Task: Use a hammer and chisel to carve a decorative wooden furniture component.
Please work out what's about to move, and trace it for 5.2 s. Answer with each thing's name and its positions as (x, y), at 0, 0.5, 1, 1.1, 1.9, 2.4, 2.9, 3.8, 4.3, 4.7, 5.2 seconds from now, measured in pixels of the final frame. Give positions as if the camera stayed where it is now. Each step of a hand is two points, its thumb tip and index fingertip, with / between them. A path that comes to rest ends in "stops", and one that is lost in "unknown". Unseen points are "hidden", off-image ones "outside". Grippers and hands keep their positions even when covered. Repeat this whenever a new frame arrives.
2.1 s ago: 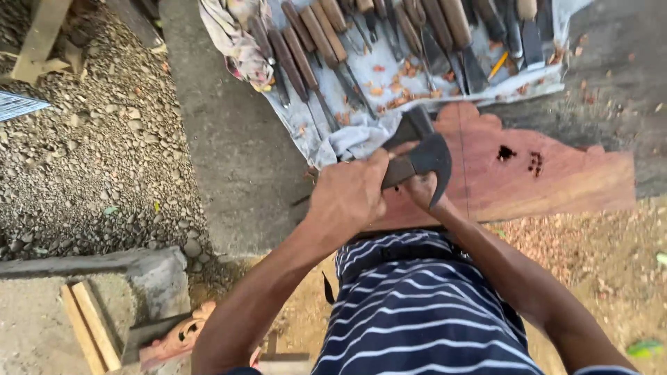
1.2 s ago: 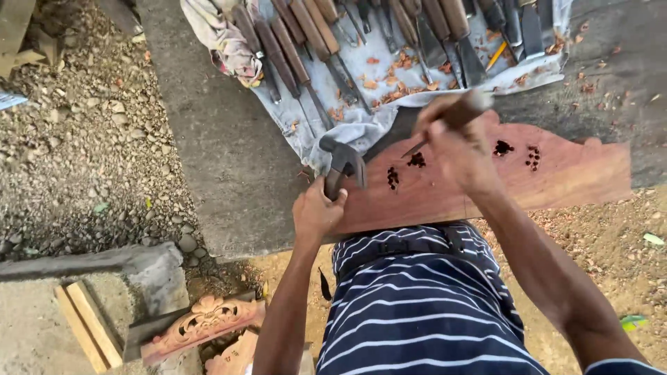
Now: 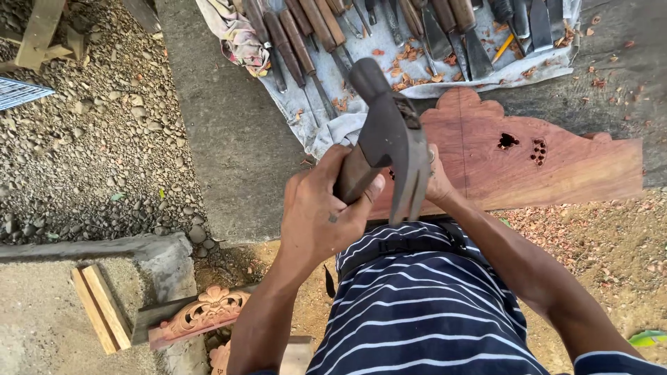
claw hammer: (373, 154) (411, 179) (348, 179) (340, 181) (401, 170) (504, 139) outside (510, 124) (498, 135) (496, 129) (544, 117)
wooden-handled chisel: hidden hidden (464, 134) (494, 132) outside outside (647, 131) (598, 155) (599, 155) outside (658, 130)
left hand: (379, 178)/(357, 166) (377, 199)/(387, 166) (356, 197)/(345, 182) (352, 202)/(341, 192) (411, 194)/(397, 189) (511, 160)/(495, 149) outside (511, 143)/(494, 135) (494, 151)/(479, 144) (491, 149)/(476, 143) (542, 139)/(521, 132)
right hand: (397, 165)/(394, 162) (402, 145)/(401, 139) (445, 127)/(451, 133) (470, 129)/(475, 134) outside outside/(661, 111) (608, 126)/(607, 126) (592, 124)/(586, 130) (602, 119)/(596, 137) outside outside/(649, 126)

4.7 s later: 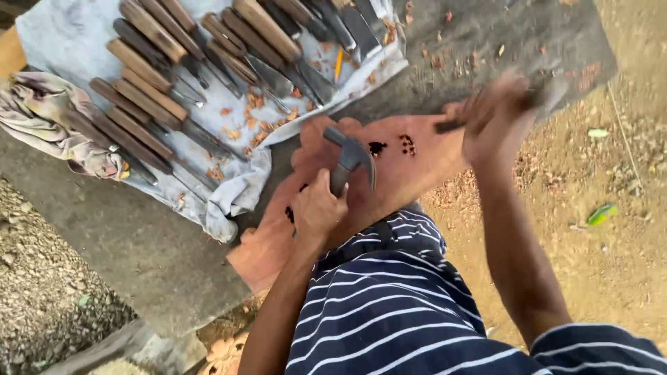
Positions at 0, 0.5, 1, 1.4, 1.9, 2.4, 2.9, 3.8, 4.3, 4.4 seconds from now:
claw hammer: (343, 170) (357, 166) (520, 161) (411, 153) (339, 192) (330, 190) (280, 220) (246, 248) (254, 285) (347, 194)
wooden-handled chisel: (498, 108) (458, 136) (455, 148) (454, 158) (451, 170) (416, 127) (378, 161) (379, 169) (375, 168) (374, 169)
left hand: (346, 190)/(332, 189) (363, 188)/(346, 185) (475, 197)/(474, 150) (411, 182)/(400, 145) (343, 208)/(325, 205) (338, 209)/(321, 207) (305, 213)/(296, 220) (312, 228)/(305, 238) (309, 224)/(306, 224) (344, 211)/(331, 196)
right hand: (494, 105)/(483, 121) (457, 116)/(453, 132) (437, 124)/(435, 125) (418, 127)/(416, 132) (436, 135)/(427, 147) (397, 151)/(396, 130) (353, 186)/(355, 165) (386, 144)/(375, 166) (385, 144)/(373, 169) (384, 147)/(374, 171)

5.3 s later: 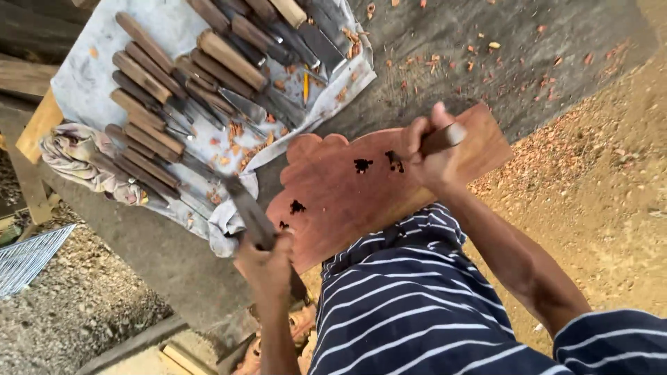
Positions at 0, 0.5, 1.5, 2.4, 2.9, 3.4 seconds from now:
claw hammer: (261, 231) (258, 247) (232, 311) (302, 227) (288, 222) (308, 215)
wooden-handled chisel: (429, 145) (354, 200) (352, 189) (358, 189) (434, 142) (526, 112)
left hand: (283, 233)/(279, 234) (287, 239)/(276, 238) (205, 301)/(183, 298) (314, 245)/(298, 232) (307, 230)/(303, 223) (324, 220)/(311, 234)
right hand: (424, 127)/(409, 159) (342, 189)/(353, 201) (353, 169)/(346, 187) (359, 182)/(351, 190) (443, 109)/(415, 154) (516, 123)/(529, 104)

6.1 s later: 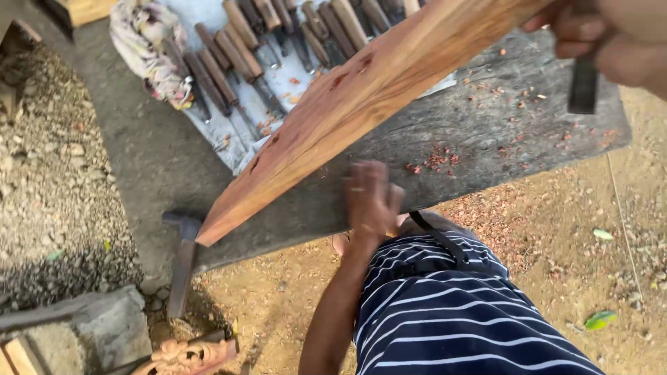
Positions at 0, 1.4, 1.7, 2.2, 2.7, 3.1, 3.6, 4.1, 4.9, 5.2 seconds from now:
claw hammer: (184, 260) (184, 260) (184, 260) (184, 260) (184, 260) (184, 260) (184, 260) (184, 260) (223, 241) (223, 244)
wooden-handled chisel: (586, 57) (571, 153) (509, 174) (512, 176) (497, 196) (467, 201) (553, 184) (503, 155) (454, 190) (436, 177)
reddish scalloped wooden panel: (360, 99) (357, 170) (359, 178) (368, 184) (358, 225) (337, 226) (418, 190) (370, 180) (382, 180) (382, 180)
left hand: (400, 189)/(380, 164) (319, 258)/(323, 250) (310, 228)/(297, 213) (314, 248)/(283, 185) (304, 300)/(292, 245) (288, 296)/(273, 242) (354, 258)/(348, 203) (329, 245)/(309, 197) (236, 244)/(215, 246) (235, 242)/(217, 245)
right hand: outside (544, 148)/(561, 151) (496, 189)/(503, 192) (482, 203)/(493, 135) (484, 218)/(457, 166) (458, 233)/(426, 179) (537, 207)/(513, 156) (487, 191)/(463, 135) (443, 192)/(446, 185) (426, 178)/(424, 168)

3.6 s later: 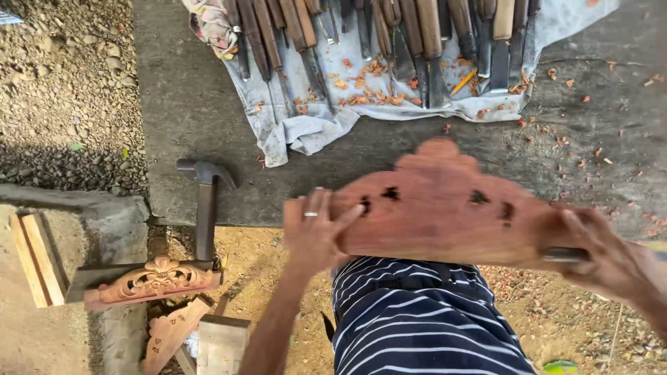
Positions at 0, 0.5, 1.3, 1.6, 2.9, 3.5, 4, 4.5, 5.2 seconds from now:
claw hammer: (206, 203) (206, 203) (224, 204) (224, 208) (352, 186) (54, 239) (170, 188) (44, 250) (230, 137)
wooden-handled chisel: (589, 254) (547, 206) (478, 229) (465, 211) (415, 216) (377, 233) (367, 235) (373, 228) (375, 208)
reddish scalloped wooden panel: (440, 211) (393, 186) (405, 191) stops
left hand: (351, 262)/(362, 207) (329, 242)/(323, 188) (237, 209)/(216, 204) (237, 207)/(218, 205) (363, 201)/(351, 191) (32, 244)/(64, 225) (199, 172)/(196, 176) (84, 187)/(95, 191) (264, 160)/(247, 142)
right hand: (559, 269)/(557, 209) (513, 237)/(511, 170) (467, 228)/(472, 218) (454, 209)/(456, 195) (397, 233)/(384, 215) (352, 246)/(354, 232) (339, 245)/(343, 231) (344, 237)/(345, 221) (351, 225)/(352, 218)

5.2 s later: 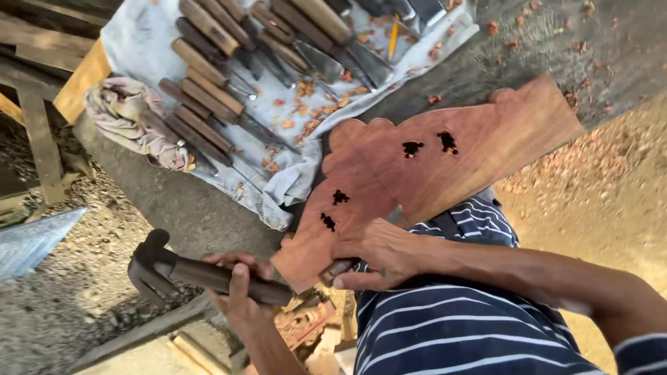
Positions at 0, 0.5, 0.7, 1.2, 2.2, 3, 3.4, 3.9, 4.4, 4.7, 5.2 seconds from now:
claw hammer: (198, 274) (279, 270) (282, 277) (286, 277) (279, 287) (250, 298) (243, 290) (304, 249) (284, 259) (290, 258) (259, 317)
wooden-handled chisel: (360, 250) (374, 201) (375, 198) (380, 194) (377, 191) (376, 187) (372, 189) (419, 187) (379, 200) (382, 200) (389, 194)
left hand: (242, 263)/(222, 256) (332, 270)/(296, 254) (337, 267)/(307, 257) (338, 269)/(308, 259) (332, 279)/(301, 267) (284, 262)/(274, 251) (337, 238)/(309, 238) (332, 254)/(319, 255) (319, 250)/(300, 252) (329, 252)/(311, 253) (316, 270)/(296, 279)
right hand: (340, 287)/(345, 269) (357, 229)/(364, 213) (356, 226)/(364, 211) (361, 222)/(366, 208) (356, 217)/(359, 205) (363, 182)/(373, 194) (367, 178)/(375, 193) (420, 163)/(409, 175) (357, 206)/(372, 215) (360, 202)/(378, 212) (374, 186)/(389, 203)

